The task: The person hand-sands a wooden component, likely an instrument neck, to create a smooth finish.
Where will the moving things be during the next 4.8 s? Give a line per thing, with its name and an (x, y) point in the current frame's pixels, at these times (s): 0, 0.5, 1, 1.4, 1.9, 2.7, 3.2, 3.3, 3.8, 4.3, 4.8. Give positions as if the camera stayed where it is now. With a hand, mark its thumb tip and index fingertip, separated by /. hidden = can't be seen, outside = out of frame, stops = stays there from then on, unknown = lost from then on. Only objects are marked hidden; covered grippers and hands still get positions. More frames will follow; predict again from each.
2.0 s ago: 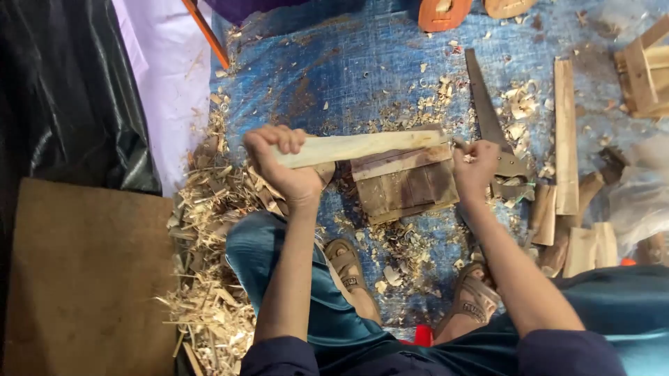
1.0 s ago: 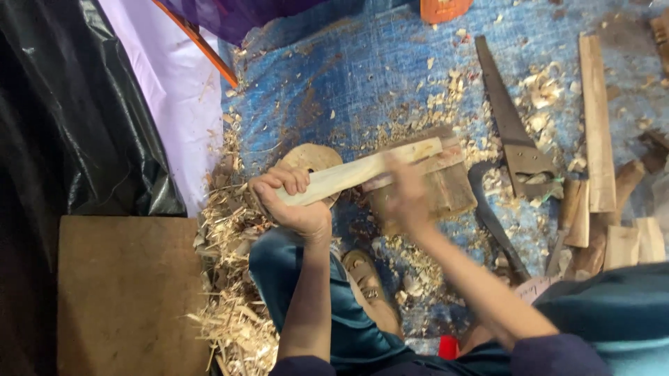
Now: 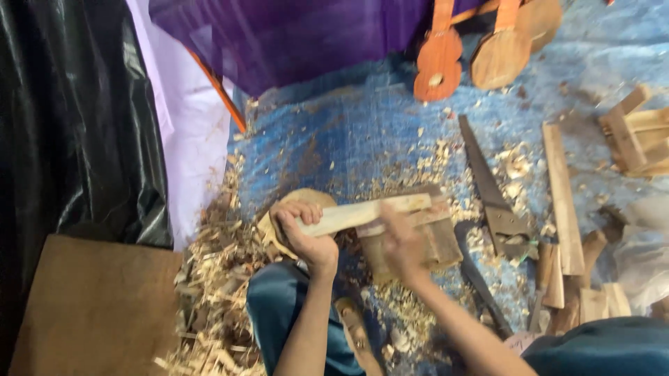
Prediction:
pale tapered wooden neck piece: (361, 213) (361, 212) (345, 206) (345, 207) (347, 208) (347, 207) (344, 208) (345, 209) (353, 206) stops
left hand: (277, 209)/(295, 219) (275, 210)/(297, 225) (273, 201)/(268, 214) (274, 205)/(267, 218) (271, 205)/(265, 214) (263, 203)/(280, 210) (286, 198)/(295, 181) (291, 198)/(298, 177) (300, 198)/(297, 174) (306, 202)/(312, 177) (300, 198)/(300, 176)
right hand: (386, 224)/(377, 207) (368, 226)/(360, 210) (401, 208)/(392, 187) (421, 211)/(409, 192) (426, 209)/(415, 189) (353, 222)/(337, 204) (394, 209)/(384, 190) (367, 220)/(356, 199) (388, 207)/(380, 186) (416, 198)/(407, 180) (410, 202)/(403, 182)

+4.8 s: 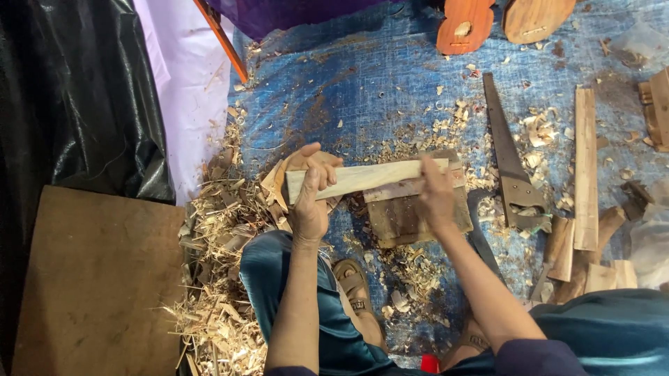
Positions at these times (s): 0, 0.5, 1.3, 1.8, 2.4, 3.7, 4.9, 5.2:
small piece of sandpaper: hidden hidden (451, 157) (442, 159) hidden hidden hidden (380, 158)
left hand: (313, 165)/(314, 141) (315, 167)/(314, 140) (319, 166)/(318, 142) (318, 165)/(318, 140) (310, 165)/(309, 141) (312, 158)/(310, 138) (281, 171)/(308, 135) (271, 165)/(307, 128)
right hand: (425, 176)/(420, 154) (428, 175)/(426, 151) (449, 181)/(447, 151) (441, 175)/(436, 151) (418, 183)/(415, 152) (416, 181)/(408, 160) (419, 175)/(416, 156) (384, 177)/(374, 156)

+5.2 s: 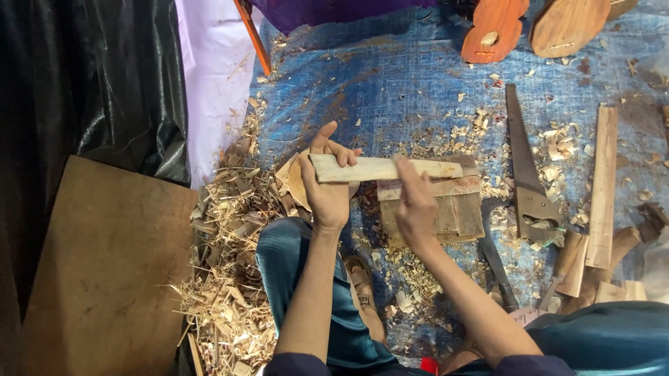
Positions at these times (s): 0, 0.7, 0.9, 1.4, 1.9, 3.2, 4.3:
pale tapered wooden neck piece: (385, 169) (390, 175) (391, 174) (395, 176) stops
small piece of sandpaper: (399, 160) (367, 168) (350, 172) (348, 179) (352, 173) (353, 178) (361, 175)
left hand: (296, 156)/(333, 124) (309, 164)/(345, 131) (313, 163)/(350, 133) (324, 165)/(362, 134) (329, 162)/(365, 131) (323, 165)/(359, 132) (325, 164)/(358, 132)
right hand: (402, 178)/(393, 157) (371, 197)/(364, 172) (350, 203)/(342, 180) (351, 201)/(344, 184) (352, 198)/(341, 180) (356, 201)/(350, 185) (361, 199)/(354, 182)

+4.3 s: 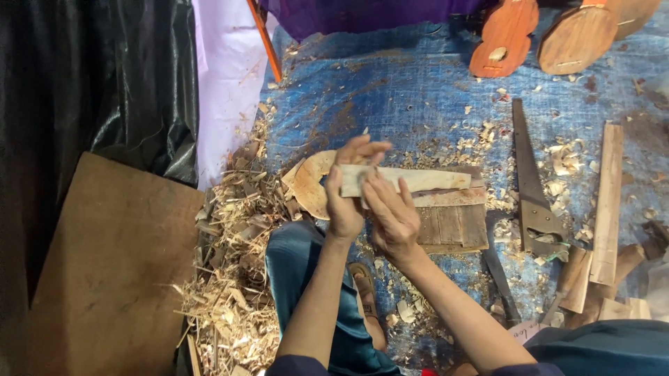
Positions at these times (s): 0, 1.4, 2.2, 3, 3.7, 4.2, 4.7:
pale tapered wooden neck piece: (406, 180) (386, 178) (386, 179) (396, 180) (397, 183) (398, 182) (402, 183)
small piece of sandpaper: (369, 176) hidden hidden (468, 181) (472, 173) (444, 166) (461, 170)
left hand: (334, 164)/(368, 134) (311, 162)/(303, 166) (325, 159)/(319, 146) (355, 180)/(352, 142) (361, 182)/(365, 148) (361, 185)/(368, 154) (365, 185)/(375, 158)
right hand: (369, 201)/(363, 184) (428, 194)/(423, 171) (439, 194)/(436, 175) (466, 196)/(462, 168) (469, 181)/(468, 159) (440, 187)/(439, 163) (456, 180)/(455, 165)

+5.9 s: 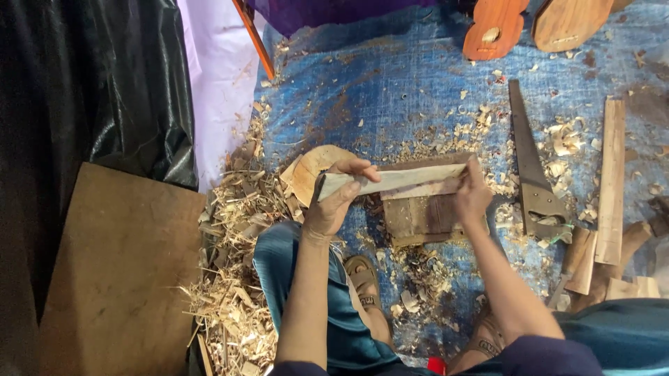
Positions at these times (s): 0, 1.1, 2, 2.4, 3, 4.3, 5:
pale tapered wooden neck piece: (394, 180) (386, 173) (386, 172) (383, 172) (383, 173) (375, 169) (376, 169)
small piece of sandpaper: (470, 163) (463, 164) (437, 161) hidden hidden hidden (444, 169)
left hand: (360, 182)/(368, 163) (350, 170)/(345, 166) (350, 170)/(338, 173) (344, 169)/(331, 174) (345, 167)/(332, 175) (316, 153)/(308, 148) (320, 151)/(312, 145)
right hand: (467, 173)/(466, 154) (461, 172)/(469, 171) (437, 178)/(432, 154) (430, 185)/(426, 159) (420, 189)/(417, 158) (417, 185)/(407, 165) (446, 186)/(441, 165)

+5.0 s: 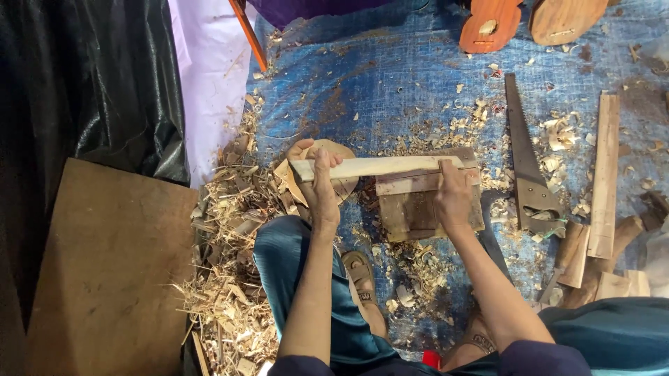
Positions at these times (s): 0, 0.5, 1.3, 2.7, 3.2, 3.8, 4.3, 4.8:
small piece of sandpaper: (444, 164) (406, 161) (397, 163) (467, 160) hidden hidden hidden hidden
left hand: (320, 148)/(311, 141) (326, 150)/(312, 142) (314, 148)/(304, 149) (315, 159)/(297, 155) (308, 163)/(297, 168) (323, 156)/(315, 157) (339, 151)/(333, 149) (301, 182)/(335, 138)
right hand: (446, 182)/(441, 161) (410, 178)/(404, 155) (396, 177)/(389, 158) (471, 173)/(461, 158) (458, 186)/(454, 165) (393, 187)/(373, 169) (384, 195)/(373, 170) (426, 176)/(421, 155)

